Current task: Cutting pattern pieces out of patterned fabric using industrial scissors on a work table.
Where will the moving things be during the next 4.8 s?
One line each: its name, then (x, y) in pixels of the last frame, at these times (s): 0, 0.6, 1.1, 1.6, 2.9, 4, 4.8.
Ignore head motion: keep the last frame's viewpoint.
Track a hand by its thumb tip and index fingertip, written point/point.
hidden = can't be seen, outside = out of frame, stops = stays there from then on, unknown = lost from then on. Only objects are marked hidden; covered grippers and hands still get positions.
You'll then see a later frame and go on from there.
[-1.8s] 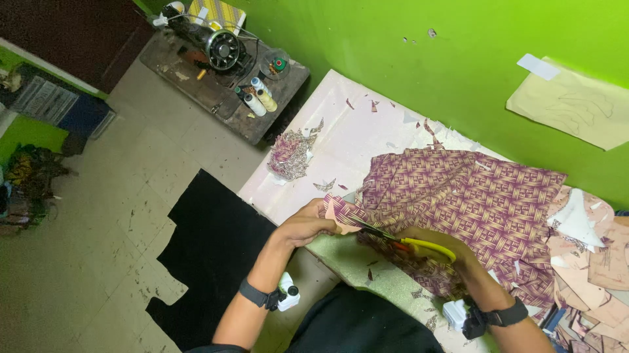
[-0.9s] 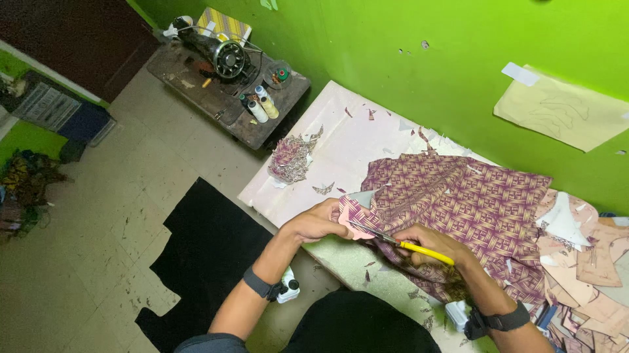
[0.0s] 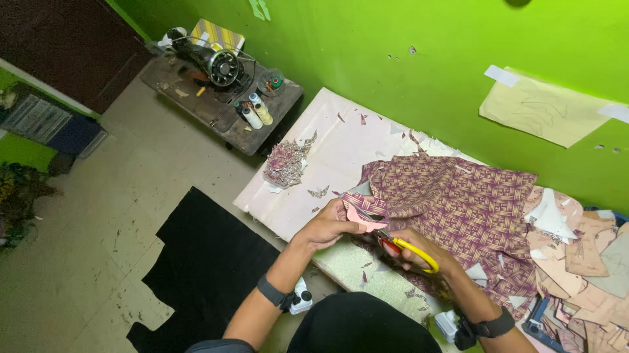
scissors with red and yellow handles: (391, 243) (382, 245) (377, 244) (366, 259) (424, 263) (415, 259) (412, 262)
small pink pattern template: (362, 221) (367, 220) (366, 229) (355, 243) (367, 252) (378, 237) (372, 235)
large purple and tan patterned fabric: (452, 218) (439, 228) (420, 237) (410, 235) (393, 238) stops
left hand: (363, 229)/(374, 201) (368, 231)/(377, 203) (365, 240)/(381, 211) (351, 254)/(370, 234) (358, 244)/(362, 239) (376, 244)/(383, 233) (375, 237)/(381, 233)
right hand: (408, 253)/(399, 256) (402, 261)/(383, 260) (387, 266)/(380, 266) (372, 281)/(359, 271) (385, 254)/(400, 263) (384, 252)/(395, 251) (383, 251)/(399, 257)

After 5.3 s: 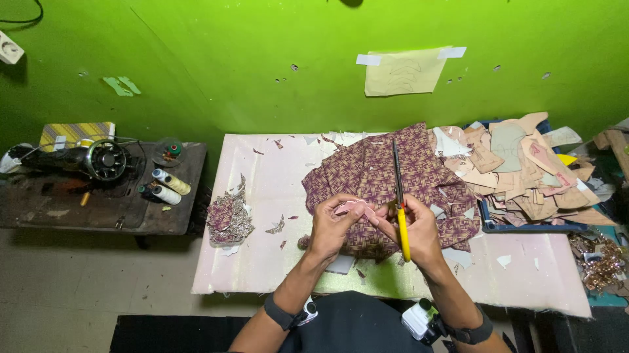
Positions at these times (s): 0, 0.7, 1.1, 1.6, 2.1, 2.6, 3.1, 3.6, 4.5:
scissors with red and yellow handles: (400, 204) (403, 202) (409, 241) (393, 245) (391, 244) (393, 248) (392, 244) (400, 246) (420, 215)
small pink pattern template: (358, 209) (360, 208) (347, 197) (349, 200) (352, 204) (350, 207) (349, 204) (364, 207) (380, 194)
left hand: (363, 208)/(365, 203) (365, 212)/(367, 204) (354, 198)/(353, 194) (357, 201)/(355, 196) (361, 205)/(359, 201) (360, 208)/(358, 203) (362, 206)/(359, 201) (376, 209)/(373, 206) (381, 193)/(381, 186)
right hand: (373, 219)/(383, 212) (378, 217)/(388, 214) (400, 244)/(403, 250) (389, 250)/(388, 258) (392, 250)/(388, 260) (394, 253)/(396, 267) (394, 253)/(395, 261) (398, 254)/(400, 265) (392, 226)/(407, 221)

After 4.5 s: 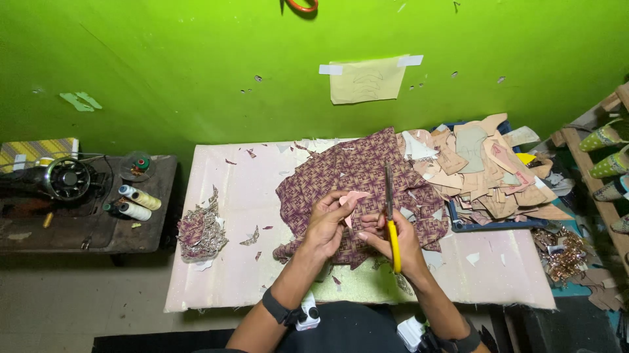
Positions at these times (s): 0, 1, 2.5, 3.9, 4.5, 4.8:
scissors with red and yellow handles: (390, 220) (401, 209) (420, 237) (402, 263) (415, 254) (410, 257)
small pink pattern template: (351, 201) (346, 215) (375, 218) (358, 211) (362, 214) (357, 216)
small patterned fabric cutout: hidden (352, 213) (381, 219) hidden hidden (354, 206)
left hand: (352, 200)/(351, 193) (348, 221)/(344, 210) (374, 224)/(373, 217) (361, 222)/(356, 208) (356, 215)/(351, 218) (359, 219)/(350, 212)
right hand: (363, 233)/(378, 227) (370, 216)/(383, 216) (399, 248)/(407, 239) (394, 267)/(399, 276) (403, 257)/(406, 262) (398, 261)/(403, 266)

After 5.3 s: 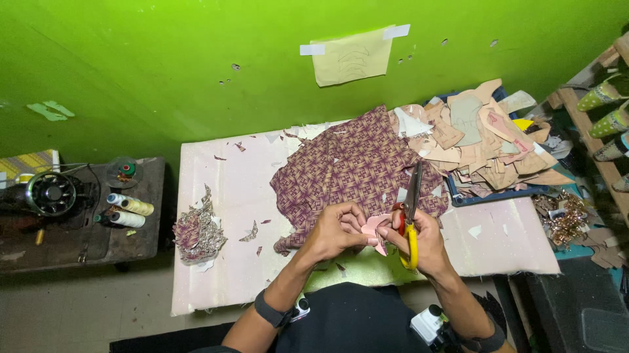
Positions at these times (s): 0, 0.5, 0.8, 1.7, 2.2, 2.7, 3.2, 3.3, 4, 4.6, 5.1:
scissors with red and yellow handles: (410, 217) (402, 220) (405, 230) (397, 255) (385, 249) (387, 251) (387, 251) (388, 250) (389, 251) (414, 209) (407, 248)
small pink pattern template: (374, 230) (373, 229) (364, 218) (351, 197) (351, 201) (351, 200) (354, 204) (353, 203) (355, 205) (368, 233) (348, 209)
left hand: (374, 241)/(363, 228) (373, 239)/(362, 227) (367, 228)/(355, 217) (352, 209)/(340, 195) (354, 214)/(341, 200) (352, 212)/(340, 198) (354, 216)/(343, 201) (354, 216)/(343, 201) (356, 220)/(348, 203) (368, 243)/(366, 226) (343, 206)/(343, 200)
right hand: (382, 232)/(395, 232) (377, 232)/(388, 230) (382, 244)/(387, 235) (387, 262)/(401, 263) (377, 256)/(384, 261) (381, 259)/(390, 268) (378, 262)/(392, 266) (378, 262)/(393, 268) (385, 267)/(387, 259) (380, 220)/(392, 217) (393, 258)/(410, 254)

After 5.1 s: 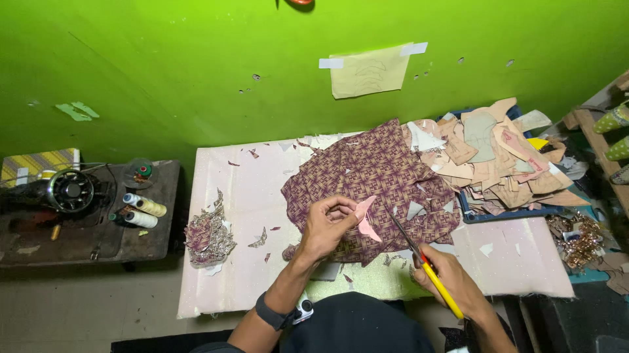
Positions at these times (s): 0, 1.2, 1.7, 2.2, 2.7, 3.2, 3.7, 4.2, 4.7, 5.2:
scissors with red and yellow handles: (423, 261) (400, 254) (390, 248) (393, 244) (431, 247) (429, 272) (433, 264) (429, 253) stops
small pink pattern template: (365, 219) (380, 231) (376, 226) (383, 220) (382, 229) (394, 263) (393, 296) (358, 328) outside outside
left hand: (360, 215)/(361, 210) (371, 228)/(369, 221) (370, 221)/(369, 216) (378, 219)/(375, 215) (378, 231)/(375, 222) (395, 266)/(387, 255) (394, 296)/(388, 286) (358, 332)/(351, 329) outside outside
right hand: (409, 270)/(425, 267) (387, 267)/(404, 257) (379, 261)/(387, 246) (385, 253)/(392, 257) (423, 255)/(437, 262) (445, 280)/(443, 266) (445, 269)/(437, 259) (366, 312)/(363, 309) (301, 335)/(299, 338) (247, 347)/(251, 348)

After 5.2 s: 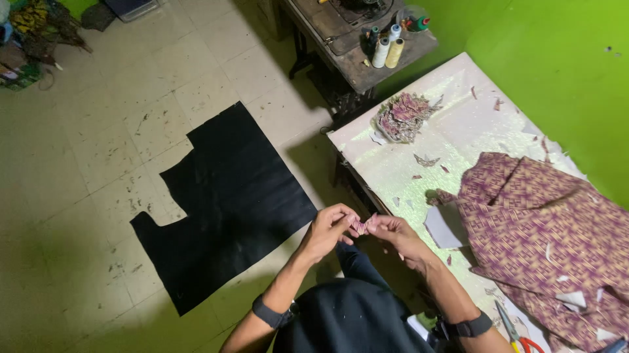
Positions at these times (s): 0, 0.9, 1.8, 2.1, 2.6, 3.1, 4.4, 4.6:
scissors with red and yellow handles: (515, 338) (515, 338) (515, 338) (515, 338) (515, 338) (515, 338) (515, 338) outside
small pink pattern template: (361, 227) (390, 139) hidden hidden (401, 183) (415, 278) (558, 333) (565, 335)
small patterned fabric cutout: (363, 227) (392, 140) hidden hidden hidden hidden hidden hidden
left hand: (351, 216)/(356, 219) (384, 131)/(384, 132) (386, 99)/(383, 100) (402, 125)/(400, 132) (399, 177)/(400, 181) (415, 265)/(415, 263) (557, 327)/(554, 323) (563, 329)/(555, 323)
right hand: (370, 226)/(365, 228) (403, 141)/(399, 145) (424, 136)/(419, 137) (428, 139)/(423, 137) (420, 186)/(420, 186) (427, 315)/(436, 316) outside outside

